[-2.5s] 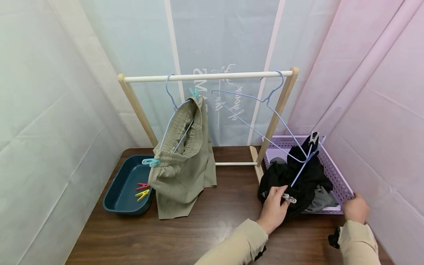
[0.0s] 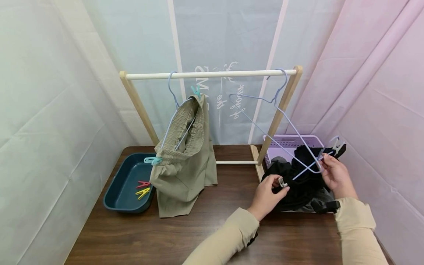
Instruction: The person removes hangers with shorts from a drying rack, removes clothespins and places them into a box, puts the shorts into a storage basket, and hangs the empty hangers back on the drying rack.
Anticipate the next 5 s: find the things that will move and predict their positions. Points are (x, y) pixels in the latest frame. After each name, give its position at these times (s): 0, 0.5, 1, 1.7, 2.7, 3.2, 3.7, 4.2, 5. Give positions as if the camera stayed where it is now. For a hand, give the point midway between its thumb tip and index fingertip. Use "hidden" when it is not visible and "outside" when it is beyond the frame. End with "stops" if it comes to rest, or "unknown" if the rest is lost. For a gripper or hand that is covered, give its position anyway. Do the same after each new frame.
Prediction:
light gray clothespin: (282, 183) (279, 180) (281, 182) (280, 183) (234, 142) (202, 111) (150, 94) (95, 103) (126, 159)
left hand: (291, 185) (286, 179) (286, 181) (282, 180) (235, 142) (202, 115) (151, 102) (99, 109) (125, 163)

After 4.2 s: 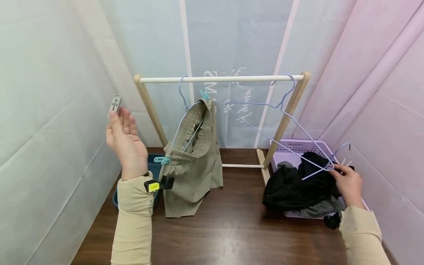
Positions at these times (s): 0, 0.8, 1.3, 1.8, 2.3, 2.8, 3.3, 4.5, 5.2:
light gray clothespin: (115, 104) (137, 158) (150, 177) (153, 184) (154, 185) (151, 188) stops
left hand: (115, 110) (135, 162) (145, 181) (149, 188) (149, 189) (136, 176) (128, 145) (251, 173) (284, 198)

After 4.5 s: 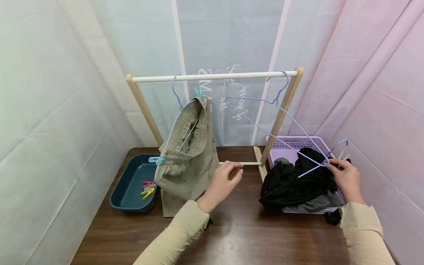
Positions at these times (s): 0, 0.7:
left hand: (247, 171) (281, 195)

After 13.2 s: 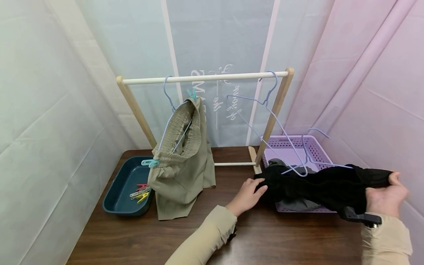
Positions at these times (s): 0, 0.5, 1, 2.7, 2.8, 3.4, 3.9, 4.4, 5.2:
black shorts: (323, 185) (321, 184) (320, 184) (309, 181) (309, 181) (305, 181) (303, 182) (301, 181) (297, 182)
blue wire hanger: (310, 160) (310, 160) (310, 160) hidden hidden (334, 142) (336, 146) (339, 149) (360, 136)
left hand: (270, 186) (271, 186) (264, 184) (280, 174) (282, 171) (293, 169) (292, 170) (285, 169) (244, 147)

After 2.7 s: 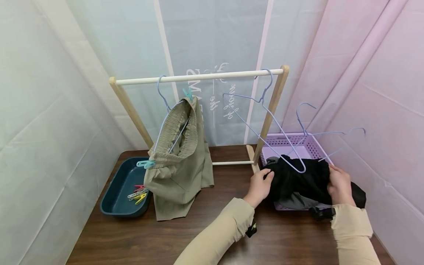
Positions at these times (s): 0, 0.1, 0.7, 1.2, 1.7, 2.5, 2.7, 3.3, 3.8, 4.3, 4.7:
black shorts: (306, 180) (306, 179) (302, 179) (300, 180) (297, 180) (293, 180) stops
blue wire hanger: hidden hidden (329, 140) (332, 144) (335, 146) (356, 133) (353, 132) (345, 124) (357, 116) (365, 106) (353, 105)
left hand: (277, 172) (279, 169) (290, 167) (289, 168) (283, 167) (241, 146) (234, 139) (174, 113) (122, 116) (128, 124) (139, 116)

